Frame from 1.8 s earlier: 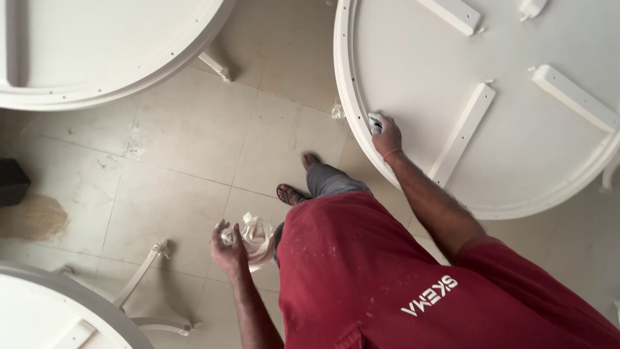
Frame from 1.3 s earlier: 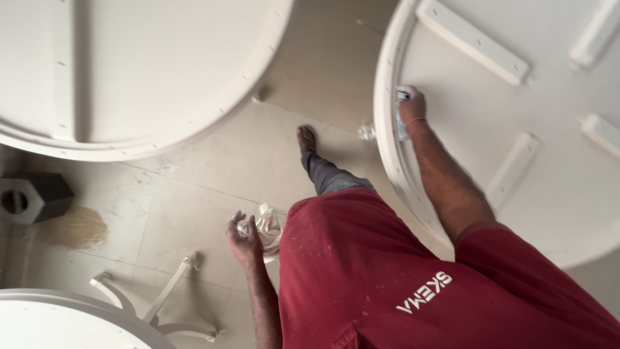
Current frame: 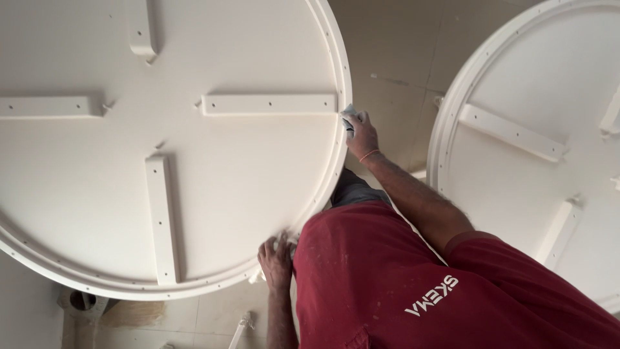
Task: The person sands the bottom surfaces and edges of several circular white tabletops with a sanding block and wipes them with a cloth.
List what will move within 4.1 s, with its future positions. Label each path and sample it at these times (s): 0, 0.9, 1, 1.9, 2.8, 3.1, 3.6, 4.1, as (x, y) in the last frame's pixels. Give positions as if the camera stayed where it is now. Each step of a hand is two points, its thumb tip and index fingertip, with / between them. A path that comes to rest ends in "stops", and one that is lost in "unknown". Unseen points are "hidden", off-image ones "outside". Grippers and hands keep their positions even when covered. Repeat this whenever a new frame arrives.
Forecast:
blue-grey sandpaper: (349, 118) (344, 96) (342, 83) (318, 4) (331, 53) outside (317, 28) outside
crumpled white cloth: (271, 256) (286, 183) (283, 184) (281, 186) (289, 122) (317, 125) stops
left hand: (292, 246)/(285, 232) (271, 161)/(259, 166) (299, 153)/(270, 152) (299, 182)/(284, 171) (305, 93)/(279, 105) (332, 109)/(325, 114) (345, 112)/(324, 107) (342, 116)/(326, 110)
right hand: (350, 129)/(341, 114) (350, 110)/(341, 102) (349, 95)/(340, 87) (327, 17)/(315, 9) (346, 51)/(335, 58) (322, 4)/(322, 7) (339, 33)/(336, 41) (328, 9)/(326, 21)

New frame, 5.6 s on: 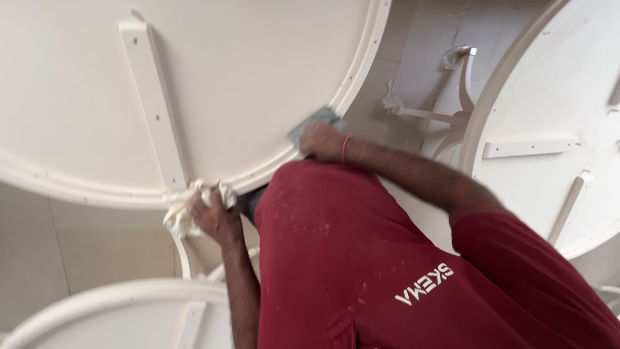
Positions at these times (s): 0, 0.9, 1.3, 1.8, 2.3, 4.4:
blue-grey sandpaper: (316, 125) (358, 15) (347, 85) (381, 17) (351, 10) outside
crumpled white cloth: (197, 207) (203, 199) (205, 199) (203, 201) (203, 196) (203, 196)
right hand: (310, 153)/(311, 153) (371, 34)/(368, 35) (341, 106)/(341, 109) (363, 53)/(365, 55) (360, 39)/(360, 42) (368, 26)/(369, 24)

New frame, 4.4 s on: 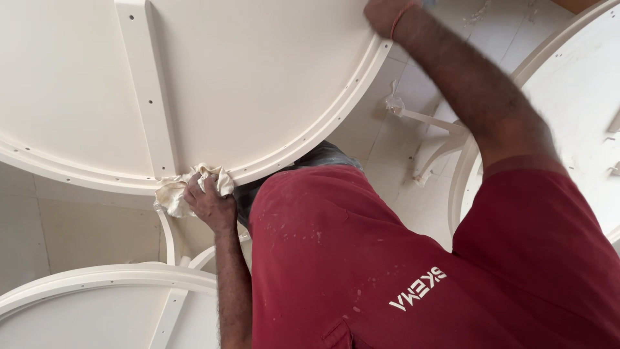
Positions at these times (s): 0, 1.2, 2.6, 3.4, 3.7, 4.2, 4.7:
blue-grey sandpaper: (426, 3) (227, 175) (176, 184) (246, 181) (302, 147) (271, 166) (339, 159)
crumpled white cloth: (192, 190) (179, 262) (170, 266) (146, 210) (148, 210) (154, 209) (157, 210)
left hand: (218, 189)/(215, 178) (187, 260)/(173, 258) (180, 263)/(161, 261) (157, 205)/(154, 186) (160, 204)/(158, 186) (166, 206)/(163, 189) (167, 207)/(162, 191)
right hand: (380, 31)/(380, 29) (233, 178)/(226, 176) (177, 191)/(169, 188) (240, 193)/(236, 192) (296, 171)/(293, 169) (263, 179)/(259, 181) (341, 147)/(346, 140)

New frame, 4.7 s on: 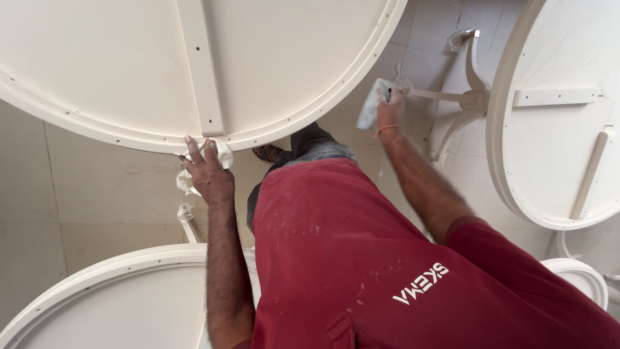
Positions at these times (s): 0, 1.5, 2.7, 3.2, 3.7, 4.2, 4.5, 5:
blue-grey sandpaper: (373, 105) hidden (357, 103) (305, 77) (289, 75) (246, 24) (245, 81) (224, 12)
crumpled white cloth: (204, 165) (218, 141) (225, 145) (220, 143) (221, 147) stops
left hand: (213, 163)/(209, 143) (227, 139)/(201, 130) (231, 148)/(219, 141) (233, 143)/(216, 136) (233, 146)/(217, 134) (236, 144)/(216, 131) (233, 148)/(216, 132) (234, 153)/(212, 133)
right hand: (375, 90)/(377, 84) outside (377, 79)/(374, 82) (314, 109)/(297, 98) (302, 107)/(287, 105) (247, 40)/(236, 33) (246, 91)/(236, 88) (241, 37)/(223, 27)

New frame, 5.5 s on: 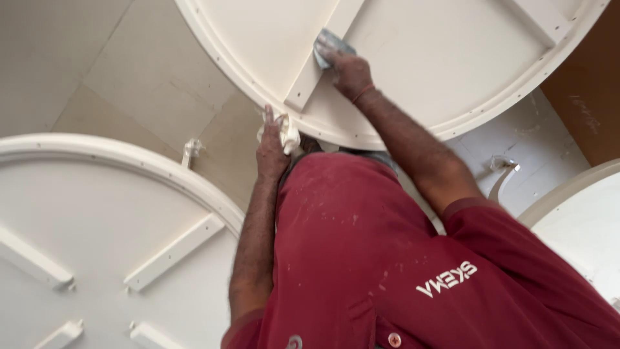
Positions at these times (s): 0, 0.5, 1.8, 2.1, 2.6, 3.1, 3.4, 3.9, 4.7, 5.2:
blue-grey sandpaper: (331, 48) (335, 54) (311, 101) (321, 86) (320, 84) (322, 85) (317, 69) (340, 38) outside (314, 102)
crumpled white cloth: (282, 134) (282, 129) (295, 134) (296, 129) (297, 128) (296, 126) (297, 134) (299, 134) (316, 143) (296, 162)
left hand: (293, 138)/(281, 112) (294, 133)/(284, 108) (295, 136)/(286, 114) (295, 137)/(290, 113) (297, 135)/(291, 111) (301, 134)/(293, 112) (298, 133)/(291, 112) (297, 137)/(288, 105) (324, 142)/(295, 107) (296, 154)/(263, 142)
right hand: (329, 67)/(315, 51) (329, 72)/(316, 59) (304, 109)/(290, 104) (313, 95)/(299, 87) (313, 98)/(298, 83) (319, 95)/(300, 96) (322, 75)/(301, 67) (342, 55)/(324, 39) (352, 12)/outside (307, 115)/(289, 107)

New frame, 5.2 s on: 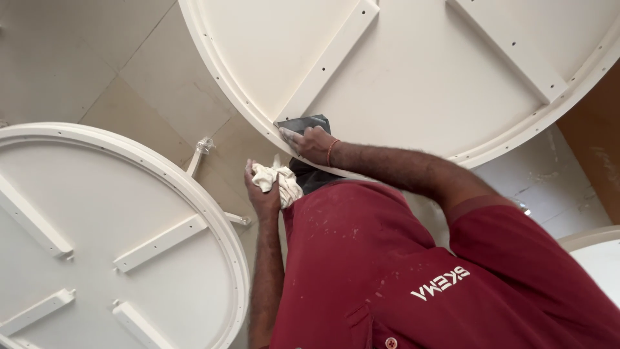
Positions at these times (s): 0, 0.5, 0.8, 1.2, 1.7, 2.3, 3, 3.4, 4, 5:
blue-grey sandpaper: (304, 128) (308, 125) (361, 22) (339, 56) (378, 10) (339, 74) (291, 151) (339, 116) outside outside
crumpled white cloth: (277, 181) (279, 163) (290, 135) (289, 124) (291, 118) (289, 114) (268, 115) (287, 115) (307, 75) (311, 68)
left hand: (278, 173)/(250, 159) (279, 154)/(254, 135) (290, 132)/(281, 104) (301, 121)/(292, 84) (308, 115)/(301, 76) (306, 121)/(307, 69) (296, 105)/(308, 65) (308, 100)/(310, 66) (355, 53)/(361, 16) (354, 53)/(362, 19)
right hand: (296, 140)/(281, 130) (304, 131)/(288, 125) (356, 46)/(342, 23) (331, 62)/(330, 39) (379, 16)/outside (345, 71)/(358, 54) (303, 137)/(302, 138) (329, 123)/(328, 103) (406, 16)/outside outside

